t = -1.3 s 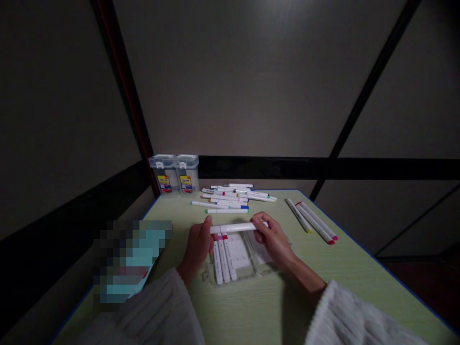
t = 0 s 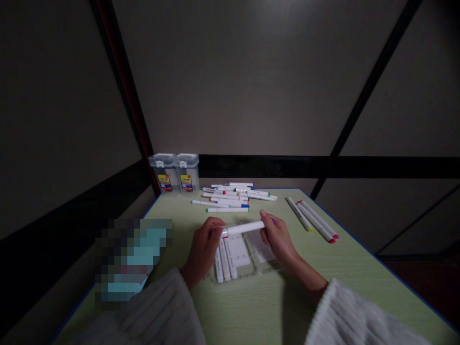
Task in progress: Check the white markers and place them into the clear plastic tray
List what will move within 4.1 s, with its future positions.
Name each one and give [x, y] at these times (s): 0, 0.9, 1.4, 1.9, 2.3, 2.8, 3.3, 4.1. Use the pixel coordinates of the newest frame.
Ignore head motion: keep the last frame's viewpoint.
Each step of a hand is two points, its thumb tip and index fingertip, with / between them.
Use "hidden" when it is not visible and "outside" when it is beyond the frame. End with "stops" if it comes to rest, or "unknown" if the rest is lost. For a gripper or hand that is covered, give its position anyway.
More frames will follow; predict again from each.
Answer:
left hand: [220, 225]/[225, 230] [231, 235]/[232, 238] [225, 228]/[222, 240] [214, 220]/[213, 242] [208, 215]/[211, 239] [208, 214]/[211, 238] [210, 214]/[211, 241] [220, 220]/[223, 226]
right hand: [260, 211]/[264, 231] [262, 210]/[267, 230] [259, 211]/[264, 233] [256, 214]/[260, 231] [257, 218]/[254, 220] [255, 216]/[255, 225] [255, 215]/[261, 228] [262, 209]/[265, 228]

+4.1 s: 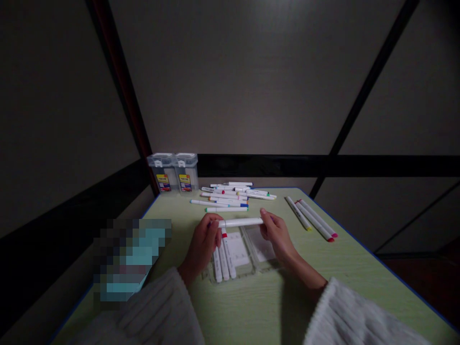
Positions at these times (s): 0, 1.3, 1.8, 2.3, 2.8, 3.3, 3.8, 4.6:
left hand: [218, 219]/[222, 225] [219, 218]/[213, 236] [211, 215]/[213, 239] [207, 212]/[212, 238] [208, 212]/[211, 238] [209, 213]/[213, 238] [232, 234]/[230, 227] [224, 225]/[223, 234]
right hand: [260, 209]/[263, 227] [261, 211]/[264, 229] [257, 212]/[259, 226] [255, 215]/[256, 221] [255, 213]/[258, 226] [255, 212]/[262, 232] [265, 207]/[270, 230] [264, 208]/[268, 231]

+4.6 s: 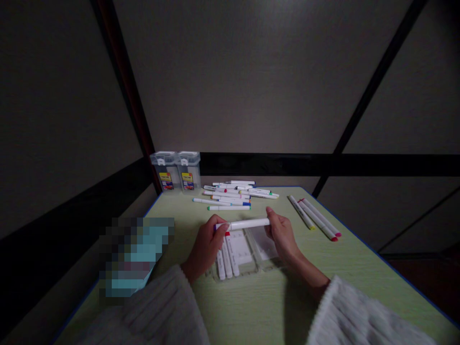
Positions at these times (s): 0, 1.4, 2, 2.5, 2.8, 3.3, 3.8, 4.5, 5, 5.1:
white marker with purple ends: [246, 224] [244, 226] [236, 227] [234, 225] [232, 223] [231, 226] [235, 232] [236, 239] stops
left hand: [227, 223]/[226, 232] [218, 212]/[219, 238] [216, 212]/[216, 233] [225, 217]/[218, 230] [226, 217]/[221, 225] [225, 217]/[221, 227] [231, 225]/[222, 222] [230, 230]/[235, 225] stops
right hand: [267, 207]/[271, 230] [259, 215]/[263, 234] [246, 231]/[241, 232] [246, 226]/[244, 238] [244, 229]/[240, 238] [239, 242]/[227, 241] [237, 246]/[226, 234] [235, 254]/[228, 224] [233, 256]/[227, 227] [234, 256]/[226, 230]

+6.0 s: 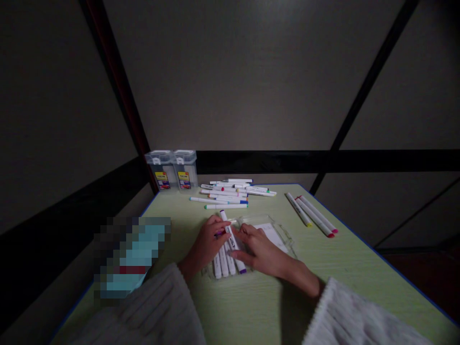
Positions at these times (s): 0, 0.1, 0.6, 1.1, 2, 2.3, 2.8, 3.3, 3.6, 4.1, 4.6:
white marker with purple ends: [232, 241] [232, 241] [233, 241] [234, 242] [233, 241] [232, 240] [227, 239] [228, 238] [232, 235] [277, 202] [284, 212]
left hand: [229, 234]/[235, 225] [229, 234]/[234, 226] [228, 234]/[236, 228] [224, 233]/[236, 230] [219, 228]/[225, 214] [221, 227]/[224, 213] [214, 213]/[211, 204] [212, 211]/[213, 215] [216, 212]/[216, 213] [207, 212]/[208, 213] [209, 213]/[210, 215]
right hand: [230, 255]/[229, 237] [231, 255]/[230, 238] [231, 256]/[231, 240] [230, 258]/[232, 240] [231, 257]/[231, 238] [231, 257]/[230, 236] [233, 256]/[226, 238] [233, 248]/[228, 245] [235, 242]/[238, 248] [278, 207]/[280, 214] [283, 213]/[287, 217]

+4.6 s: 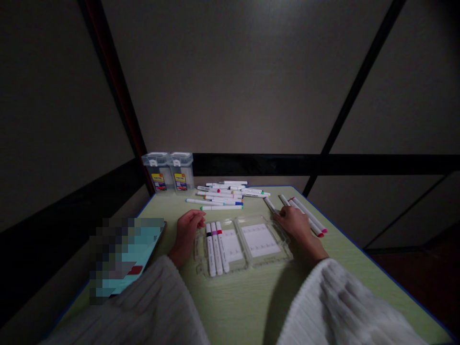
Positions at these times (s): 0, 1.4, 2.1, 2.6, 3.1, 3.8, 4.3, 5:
white marker with purple ends: [277, 214] [292, 213] stops
white marker with green ends: [221, 207] [221, 207] [221, 207] [221, 208] [222, 208] [226, 212] [229, 212] [233, 223]
right hand: [277, 215]/[280, 218] [295, 213]/[299, 211] [295, 209]/[295, 207] [246, 209]/[241, 206] [241, 212]/[241, 211] [249, 218]/[253, 224] [252, 214]/[256, 223] [251, 214]/[252, 225]

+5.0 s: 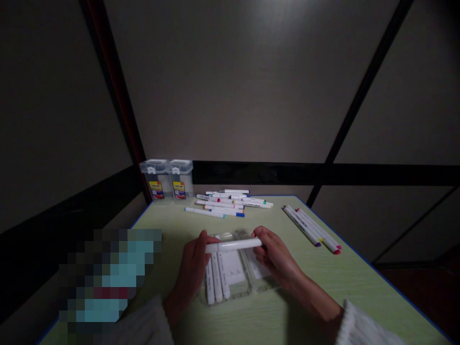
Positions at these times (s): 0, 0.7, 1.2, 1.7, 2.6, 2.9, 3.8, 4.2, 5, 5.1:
left hand: [210, 229]/[219, 246] [209, 230]/[219, 246] [212, 230]/[219, 247] [207, 238]/[212, 235] [211, 240]/[210, 230] [211, 239]/[211, 231] [212, 239]/[219, 249] [209, 238]/[215, 248] [203, 232]/[210, 243] [199, 230]/[206, 240]
right hand: [253, 229]/[255, 240] [250, 232]/[254, 238] [251, 232]/[253, 239] [255, 227]/[254, 243] [254, 231]/[254, 241] [254, 235]/[254, 242] [253, 232]/[251, 243] [251, 230]/[251, 242] [254, 237]/[249, 244] [254, 242]/[247, 246]

